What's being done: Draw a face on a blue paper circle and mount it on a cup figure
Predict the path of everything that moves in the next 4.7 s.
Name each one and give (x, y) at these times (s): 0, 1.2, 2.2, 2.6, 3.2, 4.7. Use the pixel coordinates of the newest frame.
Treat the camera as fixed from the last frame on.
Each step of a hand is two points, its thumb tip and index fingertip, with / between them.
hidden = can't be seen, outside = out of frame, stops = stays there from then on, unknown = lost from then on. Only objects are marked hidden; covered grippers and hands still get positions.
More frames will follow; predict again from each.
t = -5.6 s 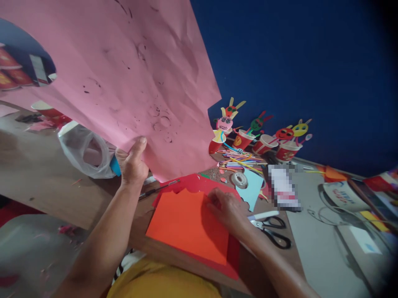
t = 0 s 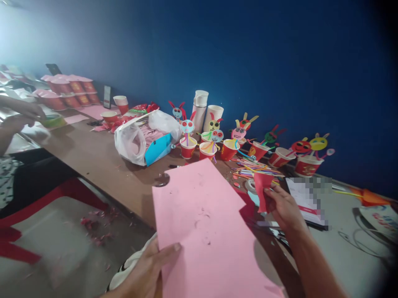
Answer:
large pink paper sheet: hidden (227, 232) (206, 197) (211, 200) (210, 206) (210, 206)
red paper scrap: (262, 190) (264, 191) (267, 190) (261, 192) (241, 190) (233, 195)
small yellow paper piece: hidden hidden (246, 194) (246, 194) (226, 184) (214, 178)
right hand: (263, 189)/(265, 185) (263, 189)/(263, 185) (268, 187)/(268, 182) (262, 187)/(261, 183) (246, 186)/(243, 184) (241, 191)/(237, 187)

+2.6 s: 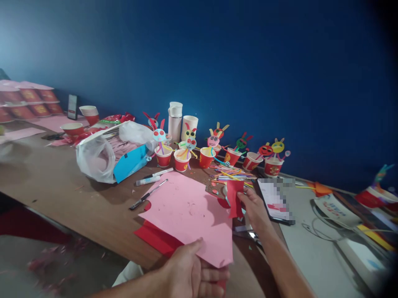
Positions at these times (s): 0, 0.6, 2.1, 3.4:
large pink paper sheet: (190, 214) (186, 223) stops
red paper scrap: (234, 198) (216, 200) (210, 207) (203, 205)
small yellow paper piece: (223, 202) (203, 194) (192, 189) (197, 194)
left hand: (202, 237)/(224, 260) (205, 192)/(205, 192) (190, 185)/(187, 191) (198, 197)/(196, 201)
right hand: (236, 192)/(236, 188) (221, 194)/(220, 192) (217, 199)/(215, 196) (209, 210)/(206, 196)

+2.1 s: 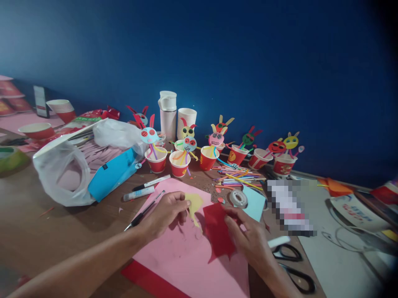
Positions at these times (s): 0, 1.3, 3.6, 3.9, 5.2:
red paper scrap: (219, 231) (213, 235) (206, 237) stops
small yellow paper piece: (194, 205) (202, 212) (195, 191) (201, 192) (201, 199)
black-handled scissors: (283, 263) (283, 263) hidden hidden (207, 236)
left hand: (192, 201)/(188, 210) (204, 221)/(201, 225) (202, 200)/(200, 203) (207, 202)/(205, 203) (205, 210)/(203, 212)
right hand: (227, 217)/(223, 210) (219, 236)/(214, 218) unknown

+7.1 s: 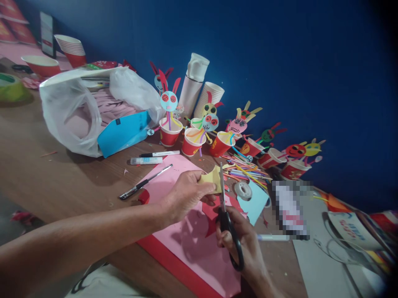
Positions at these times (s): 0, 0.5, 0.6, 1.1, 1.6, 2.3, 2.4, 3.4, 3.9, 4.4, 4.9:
small yellow paper piece: (212, 179) (212, 179) (212, 180) (212, 180) (211, 180) (211, 180) (211, 180) (211, 181) (222, 208) (231, 208) (228, 197)
black-handled scissors: (225, 214) (224, 213) (224, 214) (225, 214) (225, 214) (225, 214) (225, 214) (230, 210) (256, 202) (263, 202) (253, 201)
left hand: (220, 187)/(218, 188) (219, 188)/(218, 189) (219, 188)/(217, 189) (220, 188)/(218, 189) (220, 189)/(218, 189) (218, 190)/(217, 190) (218, 189)/(217, 189) (217, 191)/(217, 191) (229, 220)/(228, 221) (236, 218)/(235, 219) (234, 207)/(232, 208)
right hand: (219, 231)/(214, 211) (219, 230)/(217, 210) (218, 231)/(216, 211) (219, 232)/(217, 211) (219, 233)/(217, 213) (218, 232)/(217, 213) (217, 231)/(216, 212) (225, 223)/(222, 208) (234, 215)/(239, 200) (241, 211)/(247, 200) (234, 210)/(240, 198)

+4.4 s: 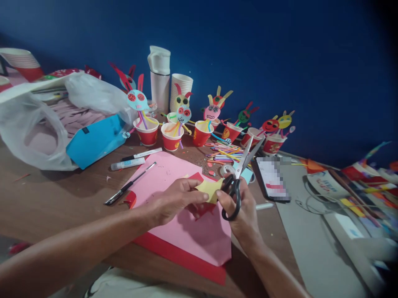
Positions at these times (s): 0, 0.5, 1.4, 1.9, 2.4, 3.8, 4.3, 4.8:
small yellow paper piece: (210, 190) (206, 181) (192, 167) stops
black-handled scissors: (236, 178) (229, 179) (207, 193) (207, 194) (207, 193) (209, 195) stops
left hand: (212, 197)/(214, 198) (211, 188)/(210, 190) (199, 175)/(199, 176) (198, 177)/(199, 176) (198, 177)/(199, 176) (195, 178)/(196, 178) stops
right hand: (219, 190)/(224, 179) (212, 191)/(218, 179) (201, 207)/(197, 196) (203, 207)/(199, 193) (201, 208)/(200, 195) (202, 209)/(203, 198) (205, 209)/(205, 198) (206, 210)/(205, 199)

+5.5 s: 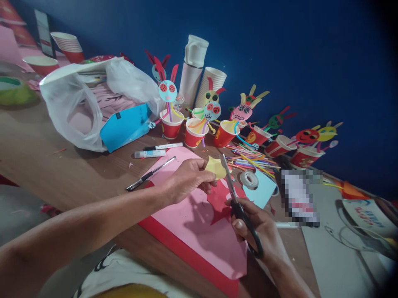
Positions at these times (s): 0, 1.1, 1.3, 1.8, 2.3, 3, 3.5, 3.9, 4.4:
small yellow paper piece: (216, 168) (214, 168) (216, 169) (236, 198) (235, 199) (230, 211) (230, 186) (221, 163) (222, 165)
black-handled scissors: (235, 203) (236, 203) (255, 196) (263, 196) (263, 194) (252, 196) (257, 191) (231, 202) (225, 202)
left hand: (216, 178)/(218, 178) (212, 176)/(213, 176) (215, 179)/(214, 179) (228, 199)/(233, 205) (226, 200)/(226, 206) (225, 197)/(226, 198) (228, 188)/(219, 188) (222, 166)/(210, 170) (221, 170)/(212, 173)
right hand: (230, 219)/(227, 203) (233, 219)/(229, 203) (251, 210)/(241, 195) (244, 201)/(245, 196) (245, 198)/(246, 197) (235, 213)/(239, 196) (243, 204)/(243, 190) (227, 215)/(221, 205) (223, 219)/(216, 207)

